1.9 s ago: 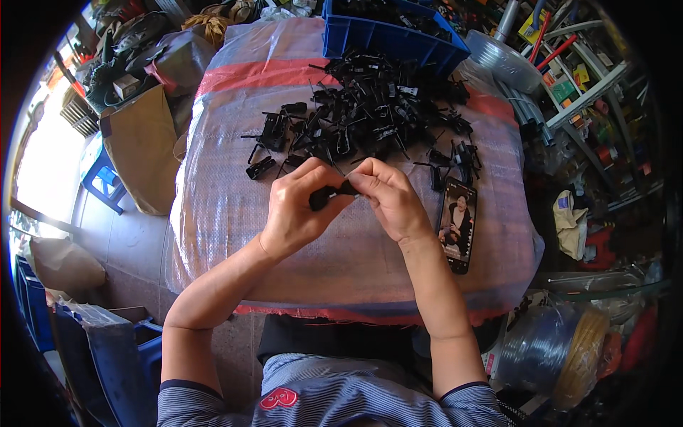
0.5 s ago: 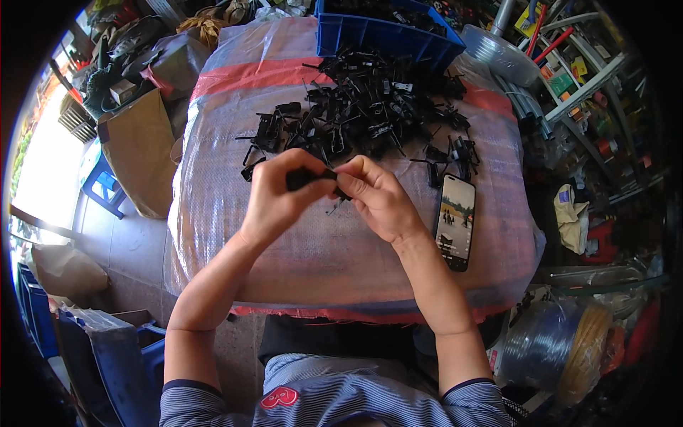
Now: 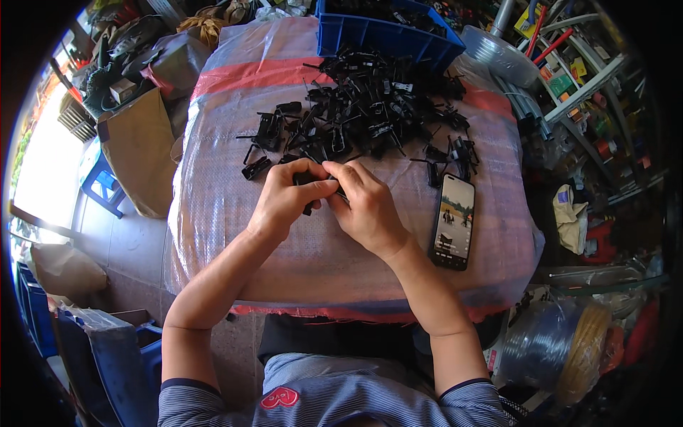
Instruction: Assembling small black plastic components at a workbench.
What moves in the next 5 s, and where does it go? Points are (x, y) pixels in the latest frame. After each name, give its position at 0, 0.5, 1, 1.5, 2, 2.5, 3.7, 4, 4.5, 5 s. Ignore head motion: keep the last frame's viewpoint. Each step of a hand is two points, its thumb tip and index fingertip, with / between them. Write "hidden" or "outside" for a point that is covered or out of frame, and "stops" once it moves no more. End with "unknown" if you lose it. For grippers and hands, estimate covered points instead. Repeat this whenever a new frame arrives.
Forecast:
black plastic clip: (333, 186) (335, 146) hidden hidden hidden hidden hidden hidden hidden hidden
black plastic clip: hidden hidden hidden hidden (323, 141) (328, 158) (322, 162) (305, 151) (289, 191) hidden
black plastic clip: hidden hidden hidden hidden hidden hidden hidden (364, 135) (328, 161) (335, 165)
left hand: (335, 185)/(329, 181) (335, 153)/(325, 145) outside (296, 143)/(296, 128) (314, 151)/(312, 124) (327, 170)/(328, 154) (323, 171)/(320, 166) (296, 154)/(299, 147) (313, 152)/(318, 156) (321, 161)/(324, 155)
right hand: (333, 193)/(327, 165) (345, 180)/(360, 132) (338, 203)/(339, 174) (355, 148)/(343, 130) (342, 157)/(358, 130) (337, 160)/(334, 150) (328, 180)/(329, 160) (361, 144)/(374, 134) (333, 167)/(333, 142) (345, 152)/(347, 139)

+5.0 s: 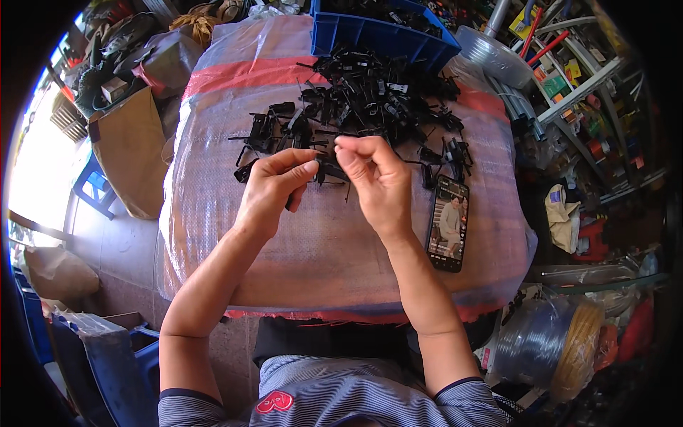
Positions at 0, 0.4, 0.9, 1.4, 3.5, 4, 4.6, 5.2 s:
black plastic clip: hidden hidden hidden (322, 158) (312, 164) (309, 166) (270, 173) hidden
left hand: (315, 165)/(318, 159) (321, 174)/(320, 159) (312, 155)/(314, 164) (287, 138)/(288, 145) (296, 153)/(294, 156) (315, 168)/(307, 171) (275, 132)/(283, 137) (324, 175)/(316, 165)
right hand: (340, 156)/(342, 143) (338, 166)/(331, 166) (315, 187)/(317, 152) (316, 170)/(333, 140) (307, 196)/(316, 151) (318, 176)/(318, 153) (344, 170)/(339, 153) (351, 153)/(350, 126)

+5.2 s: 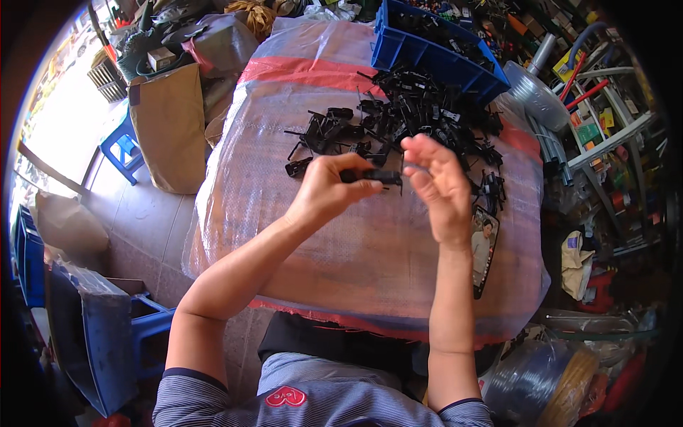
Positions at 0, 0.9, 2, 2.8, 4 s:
black plastic clip: (381, 176) (381, 184) (390, 188) (373, 179) (329, 182)
left hand: (379, 186)/(371, 174) (380, 195)/(380, 179) (379, 190)/(381, 176) (382, 180)/(375, 180) (348, 159)/(356, 146)
right hand: (411, 170)/(413, 145) (398, 174)/(389, 168) (400, 177)/(394, 178) (377, 190)/(379, 166) (429, 156)/(431, 151)

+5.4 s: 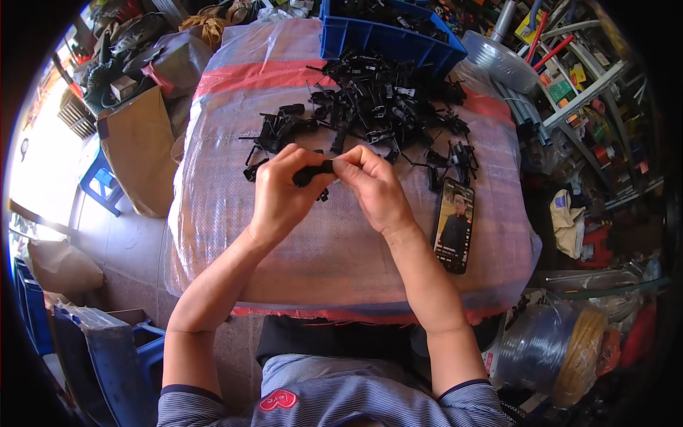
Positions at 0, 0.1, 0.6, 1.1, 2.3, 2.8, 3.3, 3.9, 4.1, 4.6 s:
black plastic clip: hidden hidden hidden hidden (284, 177) (310, 184) (354, 161) (335, 164) (334, 162) (320, 166)
left hand: (329, 174)/(321, 161) (313, 161)/(309, 159) (318, 172)/(316, 179) (318, 172)/(315, 176) (372, 29)/(371, 18) (375, 21)/(365, 13) (354, 101)/(356, 100) (325, 159)/(329, 154) (330, 168)/(329, 157) (310, 158)/(310, 163)
right hand: (340, 162)/(334, 161) (337, 169)/(330, 153) (328, 190)/(323, 160) (323, 186)/(324, 166) (321, 227)/(319, 225) (316, 243)/(315, 242) (374, 149)/(369, 147) (342, 160)/(343, 153) (345, 161)/(341, 161) (324, 197)/(326, 153)

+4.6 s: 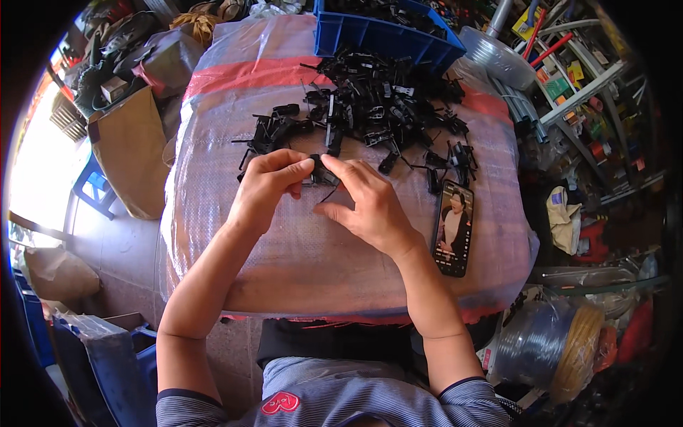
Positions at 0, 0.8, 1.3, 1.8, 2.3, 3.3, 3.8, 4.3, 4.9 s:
black plastic clip: (319, 170) (282, 143) hidden hidden hidden hidden hidden hidden hidden
black plastic clip: hidden (319, 167) (325, 166) (324, 171) (324, 181) (331, 180) (287, 170) hidden hidden
black plastic clip: hidden hidden hidden hidden hidden hidden (362, 178) (337, 175) (329, 174)
left hand: (309, 161)/(309, 167) (267, 134)/(267, 132) (310, 163)/(315, 160) (323, 176)/(321, 171) (322, 189)/(321, 172) (332, 186)/(322, 178) (276, 145)/(292, 138) (318, 186)/(332, 158) (326, 184)/(323, 172)
right hand: (324, 202)/(326, 157) (318, 175)/(327, 158) (334, 171)/(341, 153) (339, 169)/(335, 156) (341, 171)/(335, 173) (330, 186)/(333, 172) (363, 185)/(357, 167) (354, 178)/(348, 166) (339, 174)/(345, 169)

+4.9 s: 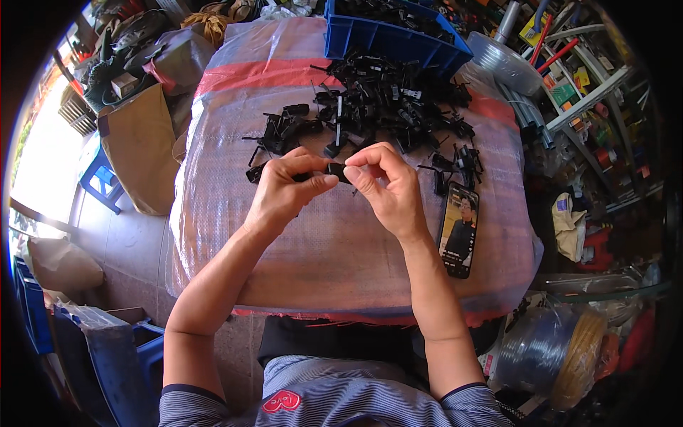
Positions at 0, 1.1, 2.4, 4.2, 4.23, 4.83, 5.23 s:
black plastic clip: (337, 172) (332, 176) (293, 197) (311, 212) (311, 214) hidden hidden
black plastic clip: hidden hidden (328, 163) (338, 176) (341, 177) hidden hidden
left hand: (335, 181)/(331, 170) (331, 170)/(331, 180) (318, 154)/(318, 156) (333, 173)/(330, 173) (333, 175)/(328, 174) outside (338, 62)/(323, 54)
right hand: (348, 172)/(353, 167) (332, 185)/(335, 162) (366, 159)/(350, 154) (336, 182)/(337, 157) (337, 183)/(338, 158) (351, 242)/(347, 209) (443, 72)/(447, 67)

